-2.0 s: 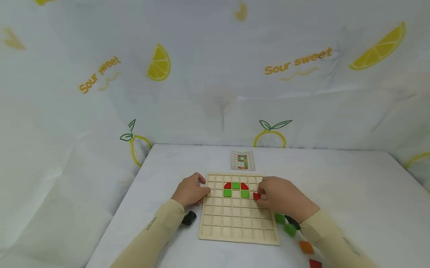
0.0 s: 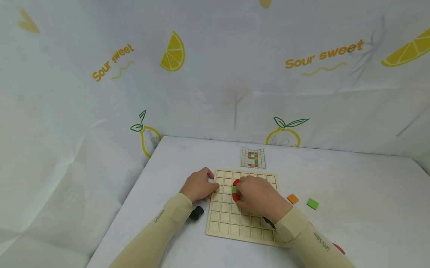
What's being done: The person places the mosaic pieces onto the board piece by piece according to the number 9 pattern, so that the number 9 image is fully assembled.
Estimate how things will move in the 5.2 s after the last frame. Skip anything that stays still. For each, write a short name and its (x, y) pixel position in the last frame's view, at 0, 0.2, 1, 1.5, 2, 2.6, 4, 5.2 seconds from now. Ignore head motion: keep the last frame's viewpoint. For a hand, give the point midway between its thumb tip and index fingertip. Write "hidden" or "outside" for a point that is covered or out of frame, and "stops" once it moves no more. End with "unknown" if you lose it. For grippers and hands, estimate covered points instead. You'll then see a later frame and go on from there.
green square tile: (313, 203) (313, 203) (313, 203) (313, 203) (314, 203) (313, 200) (250, 198) (246, 200)
right hand: (247, 203) (248, 202) (261, 197) (315, 200) (320, 207) (320, 204) (259, 203) (258, 203)

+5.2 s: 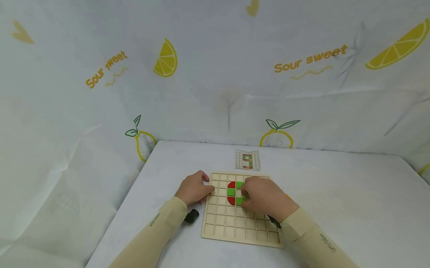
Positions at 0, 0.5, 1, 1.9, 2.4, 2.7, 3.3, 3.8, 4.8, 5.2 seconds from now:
orange square tile: hidden hidden (286, 198) (288, 198) (289, 197) (288, 196) (272, 197) (256, 199) (250, 201) (250, 202)
right hand: (251, 204) (285, 200) (295, 204) (299, 202) (300, 201) (299, 201) (280, 201) (264, 205) (260, 205) (260, 206)

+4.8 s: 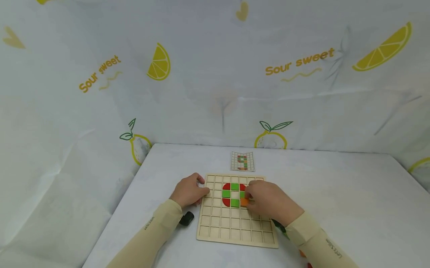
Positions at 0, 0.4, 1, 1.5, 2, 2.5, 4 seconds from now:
green square tile: (279, 221) (279, 221) (279, 221) (279, 221) (279, 221) (279, 220) (262, 202)
right hand: (254, 205) (254, 206) (254, 206) (254, 204) (275, 213) (286, 226) (268, 206)

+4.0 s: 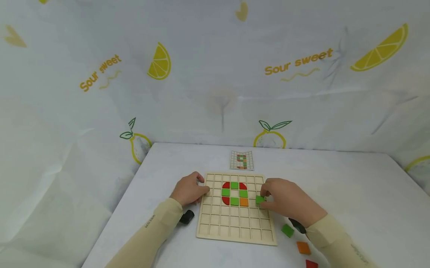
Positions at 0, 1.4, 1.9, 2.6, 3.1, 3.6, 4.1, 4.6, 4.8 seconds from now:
green square tile: (261, 201) (245, 210) stops
green square tile: (288, 231) (288, 231) (288, 231) (288, 231) (288, 231) (288, 231) (287, 229) (285, 225) (282, 223)
right hand: (267, 205) (253, 213) (252, 214) (253, 214) (253, 213) (272, 217) (294, 235) (294, 233) (292, 230)

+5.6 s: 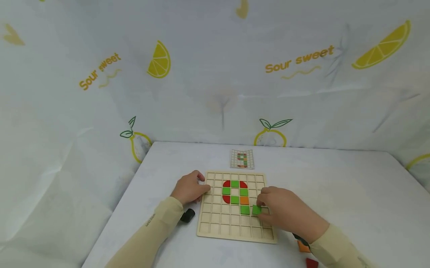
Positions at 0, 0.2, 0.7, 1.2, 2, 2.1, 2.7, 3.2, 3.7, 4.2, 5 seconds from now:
green square tile: (257, 211) (250, 212) (246, 218) stops
red quarter-circle tile: hidden hidden hidden hidden hidden hidden (320, 241) (320, 241) (326, 243) (333, 246) (296, 217)
right hand: (265, 217) (260, 218) (256, 222) (255, 223) (255, 223) (256, 221) (296, 219) (324, 242) (326, 250) (337, 253) (302, 223)

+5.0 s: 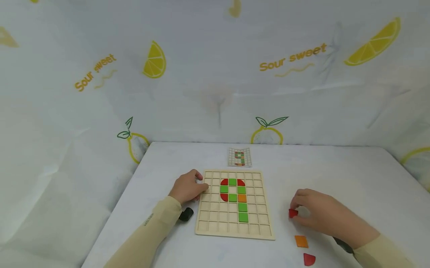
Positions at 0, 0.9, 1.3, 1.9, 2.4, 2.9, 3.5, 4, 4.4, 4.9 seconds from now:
red quarter-circle tile: (293, 214) (245, 223) (244, 226) stops
orange square tile: (302, 241) (302, 241) (302, 241) (302, 241) (302, 241) (302, 241) (299, 239) (299, 238) (295, 233) (266, 220)
right hand: (299, 219) (252, 227) (251, 230) (251, 230) (255, 224) (296, 232) (308, 244) (309, 245) (303, 240) (273, 227)

